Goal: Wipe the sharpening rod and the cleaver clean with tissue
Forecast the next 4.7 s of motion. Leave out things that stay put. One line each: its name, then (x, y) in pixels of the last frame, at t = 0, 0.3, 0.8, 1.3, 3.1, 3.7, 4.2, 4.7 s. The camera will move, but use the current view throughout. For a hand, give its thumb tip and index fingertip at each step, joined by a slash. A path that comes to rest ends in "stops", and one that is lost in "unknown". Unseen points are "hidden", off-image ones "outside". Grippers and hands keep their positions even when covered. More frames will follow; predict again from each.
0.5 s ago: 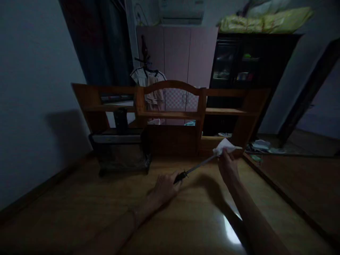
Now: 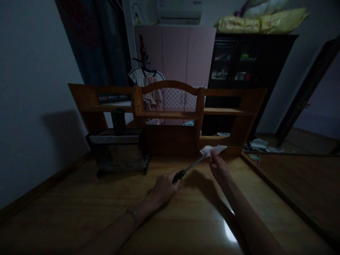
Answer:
black-handled sharpening rod: (192, 166) (192, 164) (192, 166) (192, 167) (192, 166) (177, 151) (170, 147) hidden
white tissue: (212, 150) (195, 159) (194, 160) (201, 156) (206, 152) (188, 161) (188, 157) (186, 161)
left hand: (180, 180)/(180, 176) (177, 179)/(179, 175) (178, 180)/(180, 175) (180, 181)/(180, 176) (180, 180)/(183, 177) (175, 169)/(176, 170) (176, 169)/(173, 166) unknown
right hand: (213, 153)/(211, 154) (195, 163)/(193, 163) (192, 166)/(192, 165) (200, 159)/(201, 162) (209, 154)/(207, 155) (191, 166)/(188, 171) (189, 166)/(186, 168) (187, 169)/(184, 171)

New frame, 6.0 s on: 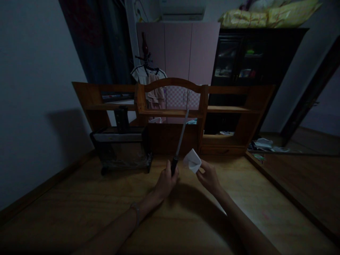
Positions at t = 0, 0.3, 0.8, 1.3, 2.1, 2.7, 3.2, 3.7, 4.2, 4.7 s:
black-handled sharpening rod: (179, 147) (187, 150) (187, 151) (185, 153) (194, 156) (194, 156) (197, 160) (198, 162) (200, 161) (197, 156)
white tissue: (192, 161) (190, 164) (187, 166) (194, 158) (193, 162) (188, 167) (188, 171) (188, 172) (189, 170) (195, 160)
left hand: (177, 168)/(171, 160) (181, 172)/(178, 164) (182, 171)/(180, 166) (182, 168)/(183, 168) (183, 172)/(188, 176) (180, 168)/(182, 180) (182, 170)/(183, 183) (182, 171)/(182, 184) (182, 171)/(182, 183) (181, 170)/(182, 181)
right hand: (196, 168)/(191, 165) (194, 170)/(189, 162) (192, 170)/(184, 166) (197, 163)/(191, 163) (199, 163)/(196, 166) (195, 164)/(192, 169) (191, 169)/(189, 172) (191, 169)/(190, 171) (192, 170)/(191, 173) (201, 159)/(198, 164)

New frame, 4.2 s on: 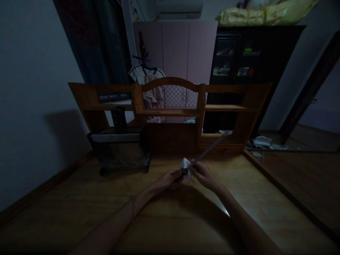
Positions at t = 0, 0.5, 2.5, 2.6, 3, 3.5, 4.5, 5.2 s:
black-handled sharpening rod: (198, 159) (195, 155) (189, 152) (185, 151) (195, 157) stops
white tissue: (186, 169) (193, 159) (190, 164) (189, 164) (187, 169) stops
left hand: (180, 170)/(180, 182) (179, 169)/(180, 180) (180, 171)/(185, 177) (181, 171)/(185, 172) (185, 174)/(188, 167) (186, 174)/(188, 168) (186, 172)/(188, 164) (185, 172)/(188, 164)
right hand: (189, 169)/(189, 172) (198, 158)/(196, 163) (195, 159)/(193, 163) (194, 160)/(192, 163) (191, 164)/(190, 168) stops

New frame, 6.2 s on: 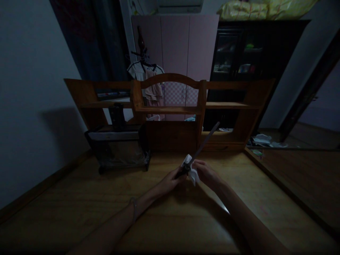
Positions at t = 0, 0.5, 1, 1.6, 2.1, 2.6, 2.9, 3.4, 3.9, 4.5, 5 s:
black-handled sharpening rod: (195, 155) (198, 161) (192, 156) (188, 154) (191, 157) (192, 160) (194, 160) (194, 158) (195, 157) (196, 160) (196, 163)
white tissue: (191, 170) (194, 175) (196, 162) (187, 164) (189, 161) (186, 163) (184, 166) (184, 168) (185, 168) (187, 173) (187, 174)
left hand: (187, 176)/(190, 168) (187, 185)/(193, 185) (189, 181)/(189, 175) (184, 170)/(185, 166) (183, 171)/(185, 167) (183, 173)/(185, 169) (183, 174)/(186, 169) (183, 174)/(187, 169) (184, 176)/(189, 171) (187, 180)/(186, 182) (189, 183)/(187, 183)
right hand: (191, 165)/(190, 167) (191, 169)/(190, 171) (197, 156)/(193, 159) (192, 160)/(190, 163) (194, 158)/(193, 163) (191, 160)/(191, 166) (189, 163)/(188, 169) (187, 165)/(185, 169) (188, 168)/(186, 167) (187, 170)/(186, 172) (187, 170)/(185, 173)

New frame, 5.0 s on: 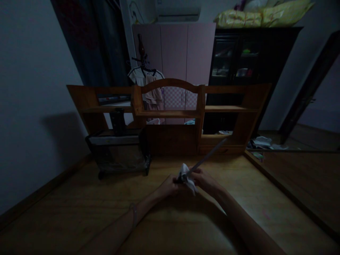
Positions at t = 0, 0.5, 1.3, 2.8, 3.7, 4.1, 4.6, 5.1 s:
black-handled sharpening rod: (196, 166) (192, 160) (193, 159) (198, 166) (189, 159) (190, 161) (193, 163) (198, 170)
white tissue: (187, 178) (187, 175) (189, 170) (191, 174) (192, 168) (184, 176) (184, 179) (189, 181)
left hand: (189, 187)/(188, 187) (186, 180)/(186, 181) (187, 176)/(189, 169) (188, 179)/(190, 176) (185, 175)/(177, 181) (183, 178)/(183, 180) (183, 178)/(182, 183) (187, 188)/(186, 188)
right hand: (187, 174)/(186, 177) (187, 174)/(184, 173) (190, 168)/(187, 165) (188, 168)/(189, 170) (198, 162)/(195, 167) (189, 167)/(188, 173) (186, 173)/(184, 175) (186, 175)/(186, 178)

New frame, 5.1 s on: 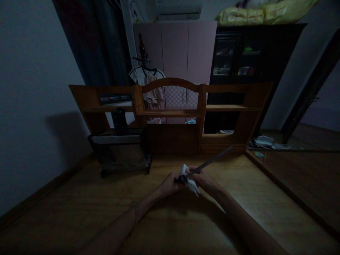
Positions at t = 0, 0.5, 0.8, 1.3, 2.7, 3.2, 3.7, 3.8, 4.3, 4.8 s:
black-handled sharpening rod: (198, 169) (197, 167) (181, 153) (187, 157) (191, 162) (191, 164) (191, 166) stops
white tissue: (189, 180) (193, 166) (195, 155) (187, 157) (192, 159) (191, 163) (198, 160) (195, 160) (191, 160) (192, 161)
left hand: (188, 186)/(187, 187) (188, 182)/(181, 189) (179, 169)/(174, 180) (181, 171)/(177, 181) (177, 175)/(176, 178) (177, 176)/(176, 179) stops
right hand: (187, 174)/(186, 177) (196, 160)/(194, 166) (203, 156)/(199, 155) (194, 165)/(190, 159) (195, 162)/(194, 164) (192, 163)/(191, 166) (204, 155)/(201, 157) (200, 158)/(199, 158) (190, 169)/(191, 163) (188, 170)/(191, 164)

